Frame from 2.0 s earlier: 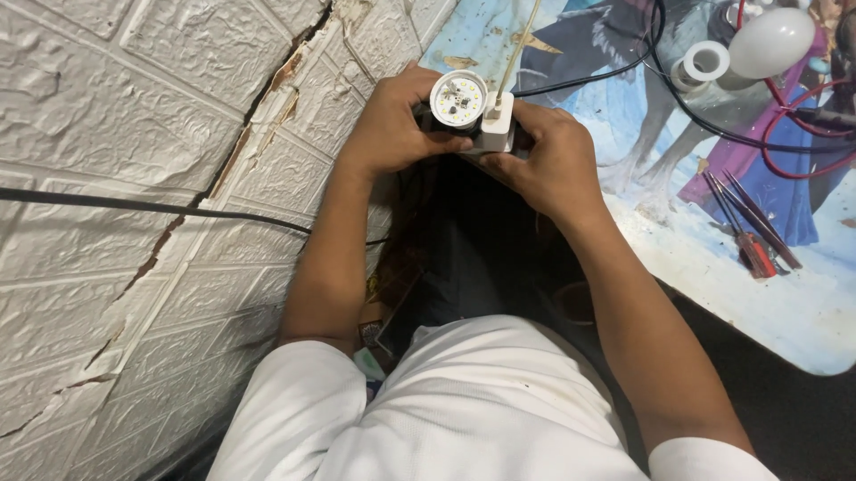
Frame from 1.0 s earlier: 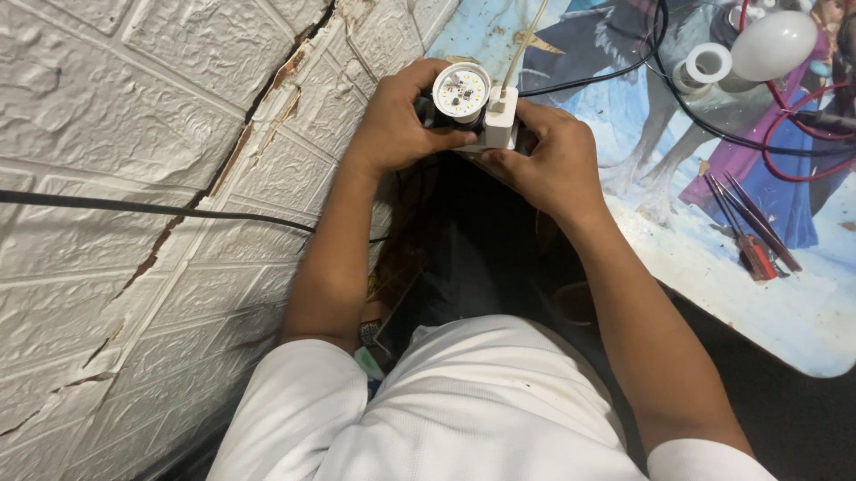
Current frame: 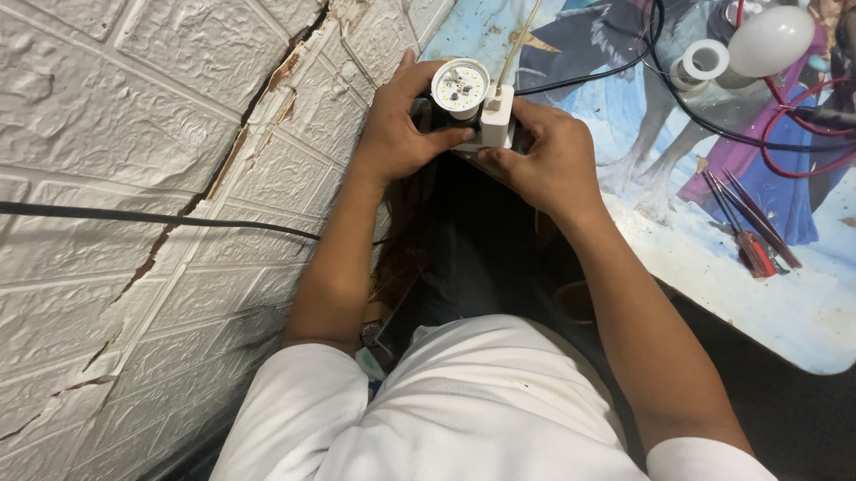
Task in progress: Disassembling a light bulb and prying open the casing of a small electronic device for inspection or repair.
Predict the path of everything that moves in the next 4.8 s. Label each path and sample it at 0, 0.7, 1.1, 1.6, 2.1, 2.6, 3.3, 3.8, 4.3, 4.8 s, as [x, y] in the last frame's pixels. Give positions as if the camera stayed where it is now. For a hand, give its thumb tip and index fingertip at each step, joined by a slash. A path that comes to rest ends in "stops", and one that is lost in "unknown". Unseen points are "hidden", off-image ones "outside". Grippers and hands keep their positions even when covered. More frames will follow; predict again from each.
white LED bulb body without dome: [460, 87] [462, 87] [459, 93] [465, 84] [457, 83] [467, 84] [459, 78] [456, 66] [451, 61] [602, 208]
black plug-in bulb socket adapter: [452, 119] [453, 118] [450, 126] [457, 119] [451, 115] [460, 117] [457, 111] [461, 100] [451, 103] [552, 208]
left hand: [476, 131]/[459, 66] [478, 130]/[460, 68] [481, 128]/[461, 74] [479, 131]/[469, 72] [479, 127]/[464, 81] [490, 136]/[473, 87] [483, 124]/[469, 82] [475, 117]/[463, 65] [477, 107]/[450, 57] [562, 233]/[588, 175]
right hand: [486, 156]/[491, 101] [488, 157]/[490, 106] [495, 144]/[498, 87] [492, 142]/[500, 88] [489, 144]/[494, 92] [492, 144]/[496, 85] [498, 143]/[492, 92] [494, 143]/[493, 88] [490, 156]/[496, 83] [594, 273]/[617, 127]

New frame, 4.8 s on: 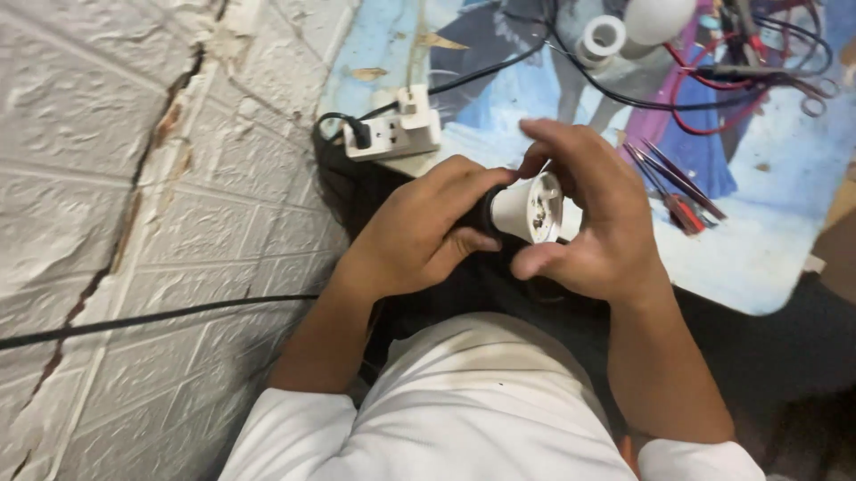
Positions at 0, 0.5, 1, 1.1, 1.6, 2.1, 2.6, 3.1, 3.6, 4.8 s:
white LED bulb body without dome: [527, 208] [560, 239] [590, 247] [593, 246] [563, 230] [665, 189] [611, 179] [642, 177] [616, 200] [628, 224]
black plug-in bulb socket adapter: [483, 214] [523, 235] [552, 235] [556, 234] [533, 207] [599, 185] [567, 173] [591, 164] [569, 183] [593, 226]
left hand: [498, 237]/[510, 176] [516, 200]/[523, 213] [544, 179]/[559, 210] [547, 173]/[561, 210] [537, 146]/[549, 186] [600, 193]/[613, 160] [554, 122]/[559, 183] [585, 172]/[597, 145] [571, 200]/[578, 168] [607, 234]/[589, 225]
right hand: [525, 279]/[526, 127] [552, 253]/[565, 206] [559, 252]/[588, 209] [559, 249]/[589, 208] [540, 223]/[557, 206] [625, 214]/[666, 132] [609, 200]/[593, 192] [626, 204]/[650, 167] [598, 222]/[617, 171] [606, 212]/[617, 200]

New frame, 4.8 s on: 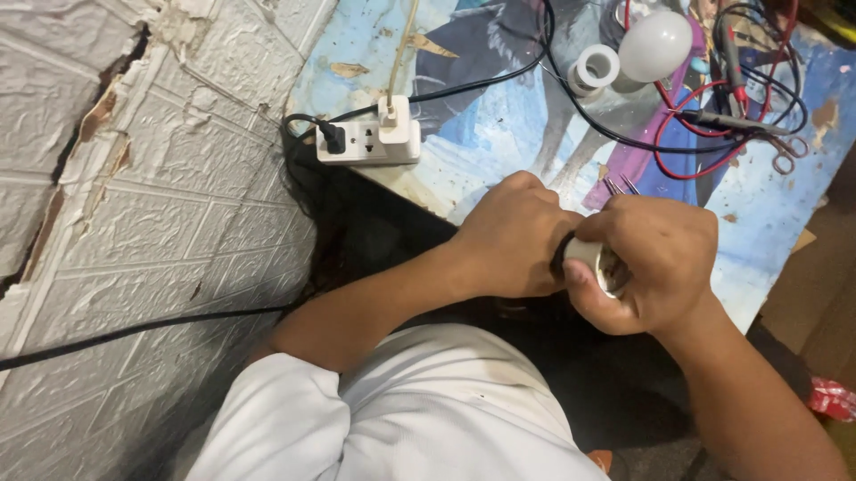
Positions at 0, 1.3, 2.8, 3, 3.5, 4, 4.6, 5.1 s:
white LED bulb body without dome: [595, 263] [298, 123] [338, 110] [348, 111] stops
black plug-in bulb socket adapter: [562, 257] [333, 151] [346, 144] [348, 147] [351, 149] [354, 146] stops
left hand: [574, 266]/[558, 255] [360, 157]/[310, 114] [382, 155]/[297, 30] [378, 158]/[312, 34] [383, 156]/[323, 47] [382, 157]/[322, 47] [387, 159]/[321, 44] [385, 161]/[314, 39]
right hand: [576, 255]/[587, 241] [520, 235]/[540, 128] [540, 267]/[558, 189] [540, 268]/[557, 190] [529, 267]/[546, 190] [526, 266]/[539, 189] [516, 265]/[527, 189] [502, 259]/[513, 193]

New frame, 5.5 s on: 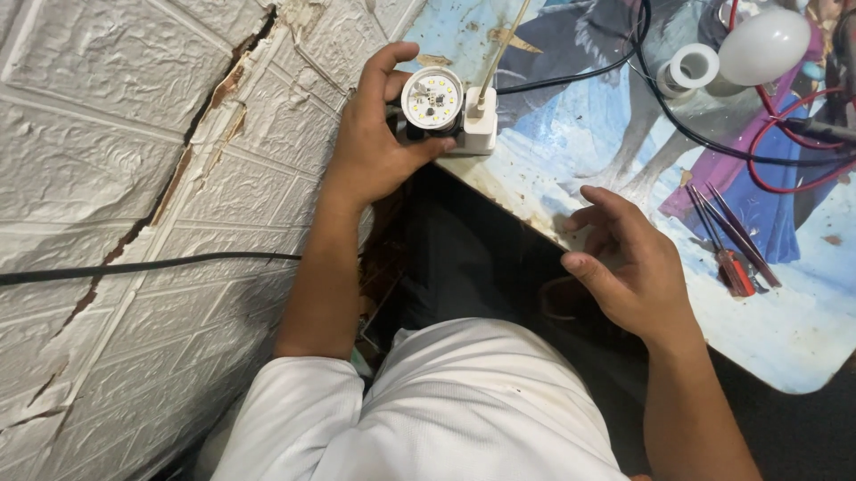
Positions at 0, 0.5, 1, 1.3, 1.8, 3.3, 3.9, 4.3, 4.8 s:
left hand: [458, 145]/[414, 53] [455, 142]/[397, 68] [440, 157]/[367, 43] [414, 164]/[357, 39] [440, 173]/[357, 39] [448, 178]/[361, 38] stops

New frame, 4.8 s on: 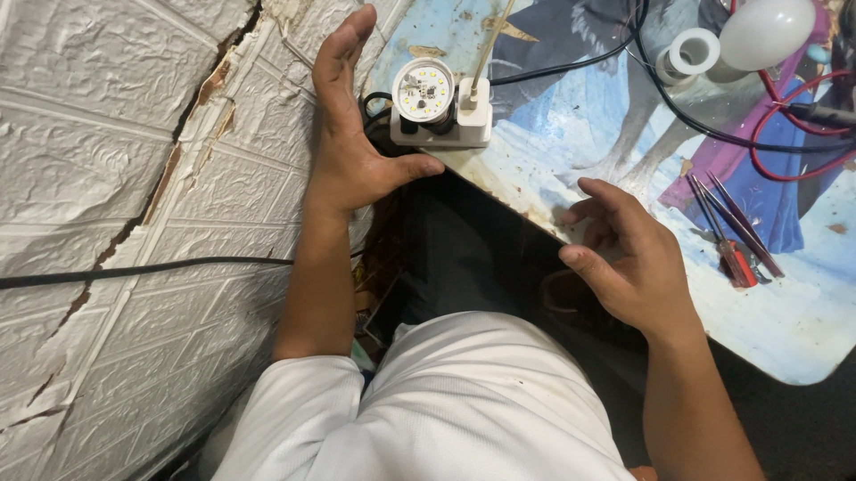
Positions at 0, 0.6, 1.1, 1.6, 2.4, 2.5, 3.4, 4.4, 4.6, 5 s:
white LED bulb body without dome: [423, 91] [423, 91] [423, 91] [421, 92] [419, 92] [414, 88] [385, 62] [683, 237] [702, 282] [743, 234]
black plug-in bulb socket adapter: [440, 123] [440, 123] [440, 123] [429, 126] [422, 127] [423, 120] [413, 102] [635, 229] [665, 273] [718, 217]
left hand: [443, 172]/[349, 28] [444, 170]/[350, 27] [446, 143]/[357, 32] [453, 135]/[392, 9] [447, 137]/[395, 25] [442, 132]/[391, 27] [428, 119]/[360, 12] [617, 254]/[640, 206] [652, 287]/[672, 248] [708, 178]/[709, 199]
right hand: [564, 250]/[582, 185] [563, 252]/[581, 186] [561, 252]/[580, 185] [459, 171]/[479, 96] [462, 158]/[471, 109] [461, 158]/[472, 111] [466, 158]/[473, 108] [669, 254]/[667, 211] [676, 296]/[680, 251] [718, 236]/[719, 219]

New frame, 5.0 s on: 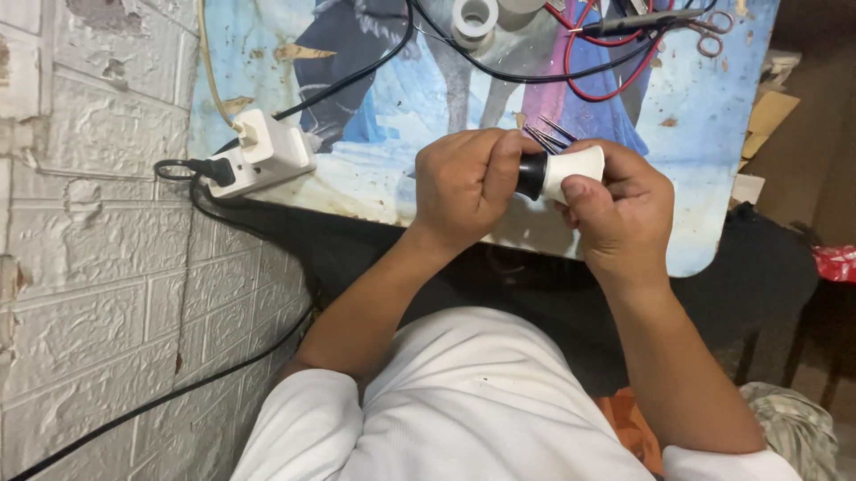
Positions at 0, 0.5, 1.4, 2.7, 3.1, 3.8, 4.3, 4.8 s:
white LED bulb body without dome: [572, 174] [529, 162] [518, 154] [573, 127] [586, 131] [589, 106] outside outside
black plug-in bulb socket adapter: [530, 175] [482, 154] [471, 140] [364, 54] [279, 3] outside stops
left hand: [513, 139]/[534, 152] [463, 108]/[490, 145] [455, 86]/[480, 131] [381, 68]/[347, 31] [300, 50]/outside [478, 30]/outside [539, 64]/outside [504, 11]/outside
right hand: [565, 178]/[567, 158] [532, 229]/[580, 59] [523, 158]/[521, 116] [576, 144]/[605, 96] [589, 154]/[623, 100] [568, 138]/[648, 52] [500, 37]/outside [513, 36]/outside

